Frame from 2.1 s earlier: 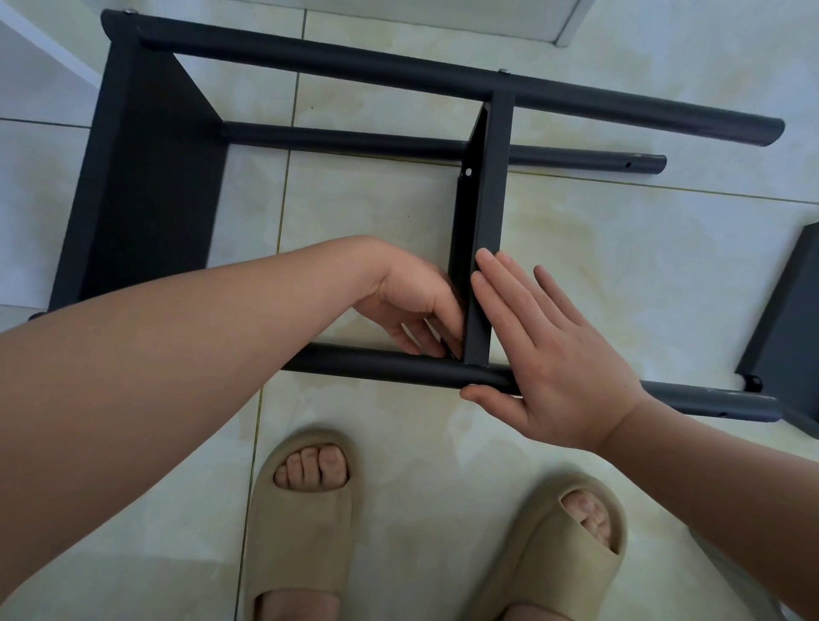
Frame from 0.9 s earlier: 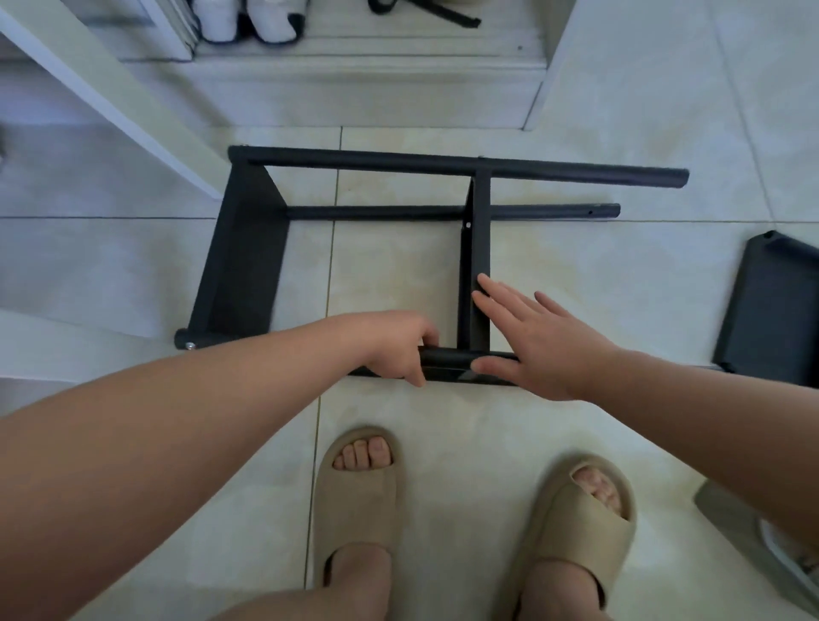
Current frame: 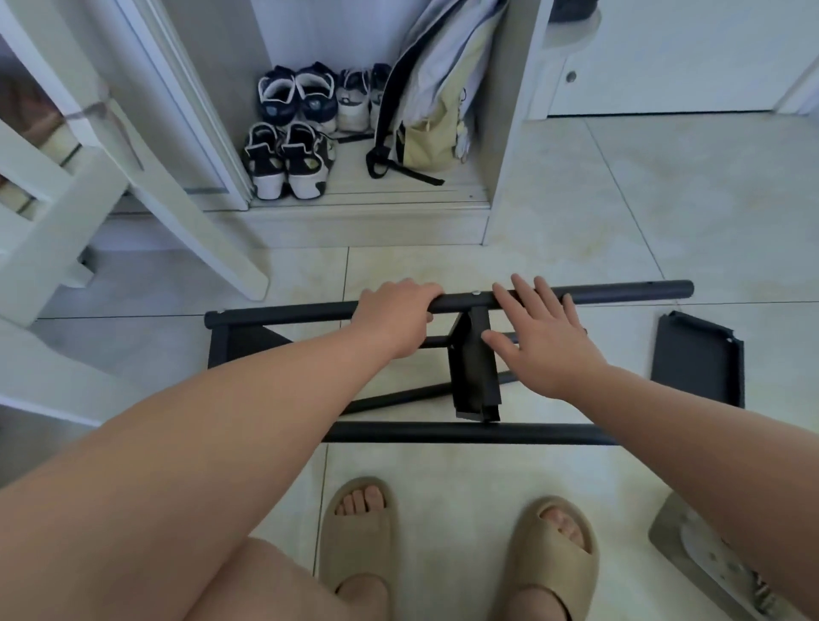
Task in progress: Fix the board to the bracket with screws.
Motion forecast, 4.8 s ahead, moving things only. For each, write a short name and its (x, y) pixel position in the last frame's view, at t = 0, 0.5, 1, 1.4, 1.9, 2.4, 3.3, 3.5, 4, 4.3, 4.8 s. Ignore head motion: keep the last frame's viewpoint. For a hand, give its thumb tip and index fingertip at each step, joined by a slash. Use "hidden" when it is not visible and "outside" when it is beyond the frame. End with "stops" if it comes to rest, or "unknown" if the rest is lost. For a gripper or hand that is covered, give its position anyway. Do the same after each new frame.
black metal shelf rack: (473, 359) (463, 316) (465, 321) (462, 314) (455, 306) (450, 301) (447, 312) (447, 312) (446, 315) stops
left hand: (426, 307)/(440, 299) (410, 257)/(429, 241) (473, 296)/(460, 317) (469, 293)/(468, 300) (458, 284)/(459, 289) (452, 282)/(454, 288) (450, 297)/(447, 307) (449, 297)/(444, 308) (446, 300)/(432, 316) (486, 307)/(475, 267) (704, 435)/(706, 381)
right hand: (487, 328)/(496, 281) (465, 261)/(471, 232) (507, 345)/(501, 324) (520, 338)/(508, 333) (511, 330)/(502, 329) (504, 327)/(497, 330) (500, 329)/(490, 327) (499, 326)/(489, 324) (507, 329)/(495, 310) (559, 354)/(552, 306) (792, 488)/(791, 434)

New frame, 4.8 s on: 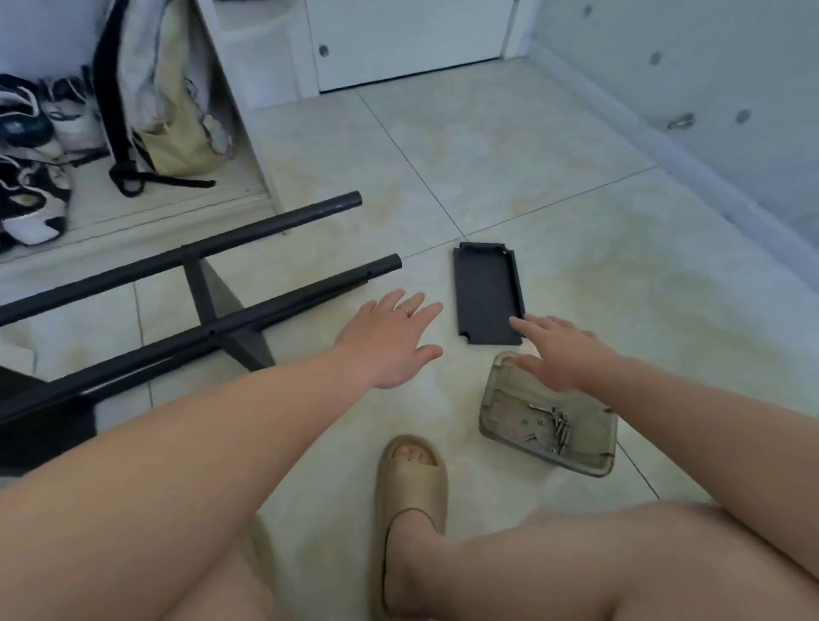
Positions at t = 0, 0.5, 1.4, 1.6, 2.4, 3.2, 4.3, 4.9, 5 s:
silver screw: hidden (528, 435) (496, 378) (488, 363) (211, 325) (209, 337) stops
left hand: (440, 342)/(439, 297) (498, 400)/(483, 383) (484, 393)/(469, 388) (446, 363)/(435, 353) (149, 303)/(159, 316) (218, 292)/(227, 328) (216, 291)/(214, 329) (216, 291)/(208, 327) (216, 291)/(207, 324)
right hand: (515, 354)/(512, 314) (550, 408)/(546, 398) (538, 400)/(534, 403) (499, 361)/(496, 362) (229, 325)/(219, 327) (229, 341)/(226, 338) (223, 339)/(217, 341) stops

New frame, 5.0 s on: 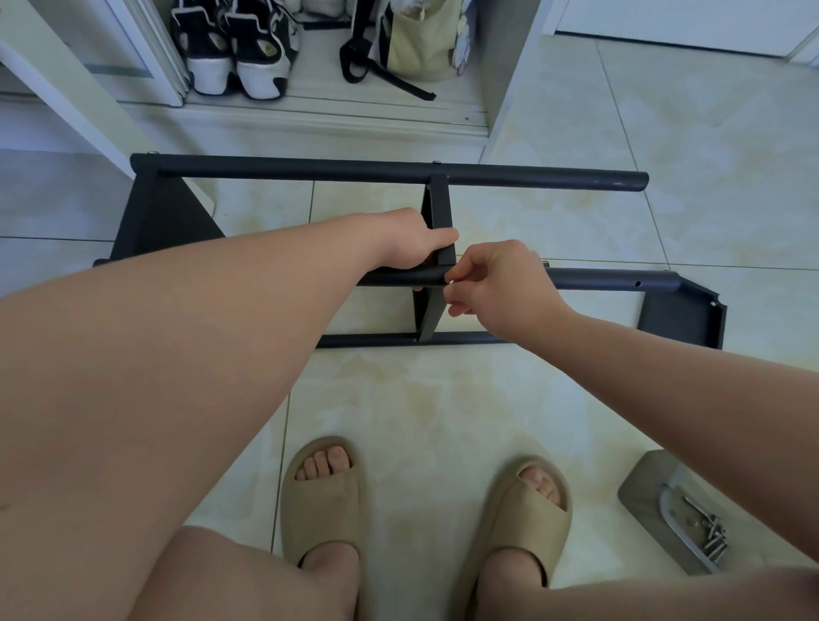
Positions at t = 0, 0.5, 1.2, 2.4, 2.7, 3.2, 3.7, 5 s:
black metal shelf rack: (435, 256) (436, 256) (434, 261) (430, 290) stops
silver screw: (450, 283) (446, 282) (447, 282) (475, 290) hidden hidden hidden hidden
small metal nut: hidden hidden hidden (771, 544) (771, 544) (771, 544) hidden (461, 244)
left hand: (451, 230)/(418, 259) (453, 230)/(415, 260) (437, 247)/(424, 266) (730, 456)/(740, 406) (694, 484)/(672, 440) (679, 481)/(667, 469) (681, 482)/(667, 469) (434, 207)/(472, 250)
right hand: (456, 288)/(454, 289) (461, 285)/(449, 290) (448, 278)/(463, 282) (777, 494)/(777, 454) (754, 502)/(734, 482) (711, 534)/(701, 518) (694, 546)/(687, 536) (483, 239)/(469, 213)

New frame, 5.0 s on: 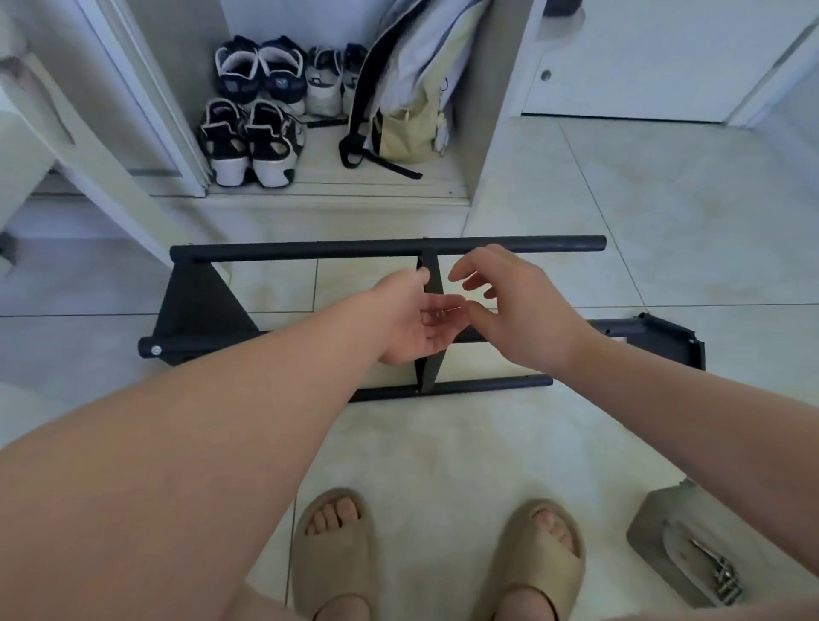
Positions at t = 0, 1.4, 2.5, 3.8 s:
black metal shelf rack: (430, 323) (461, 373) (469, 375) (471, 374)
left hand: (425, 277)/(458, 311) (478, 341)/(462, 388) (430, 373)/(446, 376) (462, 401)/(468, 399)
right hand: (466, 303)/(453, 283) (474, 405)/(503, 350) (468, 416)/(468, 325) (468, 418)/(469, 328)

